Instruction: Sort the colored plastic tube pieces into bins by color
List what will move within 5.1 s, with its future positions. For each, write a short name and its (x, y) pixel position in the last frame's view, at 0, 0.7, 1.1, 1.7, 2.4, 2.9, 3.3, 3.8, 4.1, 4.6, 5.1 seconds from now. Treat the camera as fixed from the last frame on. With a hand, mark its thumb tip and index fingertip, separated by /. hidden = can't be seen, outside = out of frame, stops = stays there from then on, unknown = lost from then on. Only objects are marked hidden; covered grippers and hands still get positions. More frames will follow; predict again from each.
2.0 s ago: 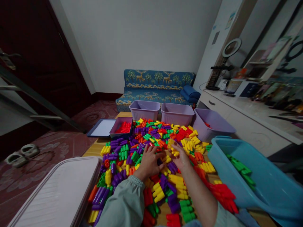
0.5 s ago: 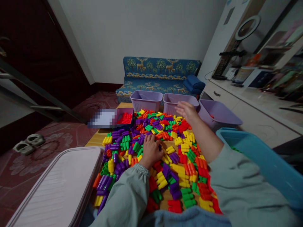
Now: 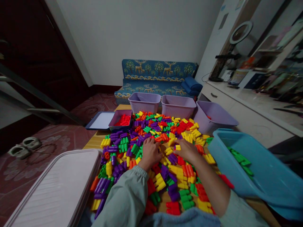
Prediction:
bunch of green tube pieces: hidden hidden hidden (153, 138) (157, 141) (163, 140) (167, 139) (239, 136) (241, 147) (245, 163) (245, 163)
left hand: (160, 151)/(161, 146) (143, 136)/(145, 136) (154, 146)/(151, 140) (150, 138)/(148, 136) (154, 141)/(157, 134) (155, 141)/(157, 135) (155, 143)/(157, 133) (155, 144)/(159, 139) (154, 144)/(159, 140) (145, 142)/(141, 135) (145, 143)/(144, 135)
right hand: (176, 151)/(174, 143) (161, 142)/(158, 137) (157, 142)/(158, 138) (157, 141)/(159, 138) (155, 145)/(153, 142) unknown

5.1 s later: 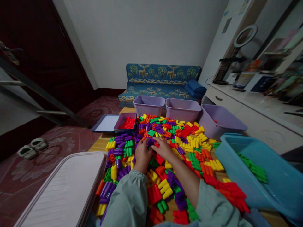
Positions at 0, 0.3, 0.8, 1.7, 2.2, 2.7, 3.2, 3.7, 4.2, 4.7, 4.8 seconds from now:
bunch of purple tube pieces: (151, 143) (152, 142) (153, 142) (147, 140) (152, 141) (155, 145) (159, 145) (160, 141) (160, 141) (161, 142) hidden
left hand: (150, 147)/(149, 139) (149, 144)/(147, 138) (153, 147)/(151, 137) (149, 139)/(147, 134) (147, 136)/(149, 134) (143, 134)/(150, 131) (157, 140)/(159, 135) (160, 141)/(158, 134) (156, 139)/(157, 135) stops
right hand: (153, 146)/(152, 138) (156, 149)/(154, 139) (156, 150)/(153, 140) (164, 133)/(159, 131) (156, 138)/(156, 136) (158, 137)/(155, 141) (152, 148)/(154, 140) (156, 143)/(157, 141) (156, 144)/(153, 138) (159, 143)/(154, 139) (162, 139)/(159, 137)

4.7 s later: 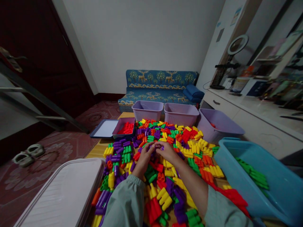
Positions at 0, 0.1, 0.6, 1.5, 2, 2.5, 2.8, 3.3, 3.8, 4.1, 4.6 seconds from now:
yellow tube piece: hidden hidden hidden (175, 149) (174, 143) (163, 144) (163, 147) (173, 125) (175, 112) (177, 114) (181, 114)
left hand: (155, 145)/(156, 142) (155, 145)/(155, 142) (153, 145)/(153, 143) (162, 143)/(164, 139) (161, 145)/(160, 142) (158, 143)/(162, 140) (157, 146)/(161, 142) (160, 144)/(161, 142) stops
right hand: (157, 149)/(153, 144) (161, 144)/(158, 142) (178, 138)/(177, 137) (174, 152)/(175, 146) (174, 145)/(173, 146) (163, 142)/(160, 141) (161, 146)/(161, 144) (172, 124)/(173, 124) (174, 111)/(175, 110) (177, 113)/(177, 112) (180, 112)/(182, 112)

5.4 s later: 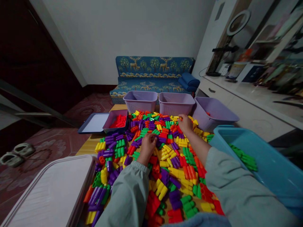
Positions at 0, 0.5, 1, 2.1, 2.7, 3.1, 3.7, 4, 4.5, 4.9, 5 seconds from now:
bunch of yellow tube pieces: hidden hidden hidden (162, 139) (163, 137) (167, 121) (173, 101) hidden hidden hidden hidden
left hand: (156, 138)/(157, 136) (160, 142)/(159, 135) (160, 144)/(160, 135) (156, 137)/(156, 134) (155, 139)/(153, 129) (152, 138)/(151, 129) (150, 136)/(149, 128) (150, 136)/(149, 129) (152, 132)/(148, 125) (134, 155)/(140, 140) (133, 159)/(140, 141)
right hand: (179, 119)/(178, 116) (185, 130)/(181, 126) (181, 149)/(178, 139) (160, 136)/(160, 138) (161, 135)/(161, 135) unknown

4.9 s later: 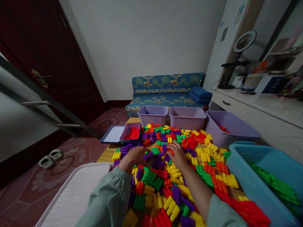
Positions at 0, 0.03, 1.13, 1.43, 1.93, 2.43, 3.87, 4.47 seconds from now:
bunch of green tube pieces: hidden hidden (155, 159) (155, 161) (156, 161) hidden (159, 151) (164, 153)
left hand: (146, 167)/(151, 152) (145, 170)/(152, 154) (157, 162)/(158, 155) (157, 163)/(158, 156) (157, 162)/(158, 156) (154, 149)/(156, 141) (155, 143)/(162, 138) (162, 148)/(165, 142)
right hand: (169, 152)/(166, 148) (169, 152)/(166, 148) (171, 152)/(166, 150) (171, 152)/(166, 150) (170, 152)/(166, 150) (171, 153)/(166, 151) (161, 160)/(158, 148) (164, 156)/(161, 148)

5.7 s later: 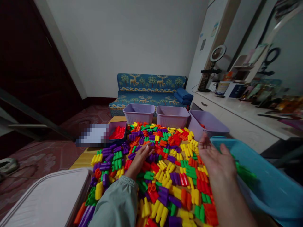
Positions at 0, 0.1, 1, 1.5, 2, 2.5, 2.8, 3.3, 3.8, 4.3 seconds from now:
bunch of green tube pieces: (222, 157) (232, 158) hidden hidden hidden hidden hidden hidden hidden hidden
clump of mixed-color tube pieces: (111, 156) (111, 156) (111, 156) (107, 159) (114, 158) (119, 158) (122, 158) (145, 149) (147, 150) (143, 153)
left hand: (148, 146)/(152, 143) (148, 146)/(152, 143) (149, 147)/(153, 144) (120, 147)/(113, 142) (146, 153)/(144, 144) unknown

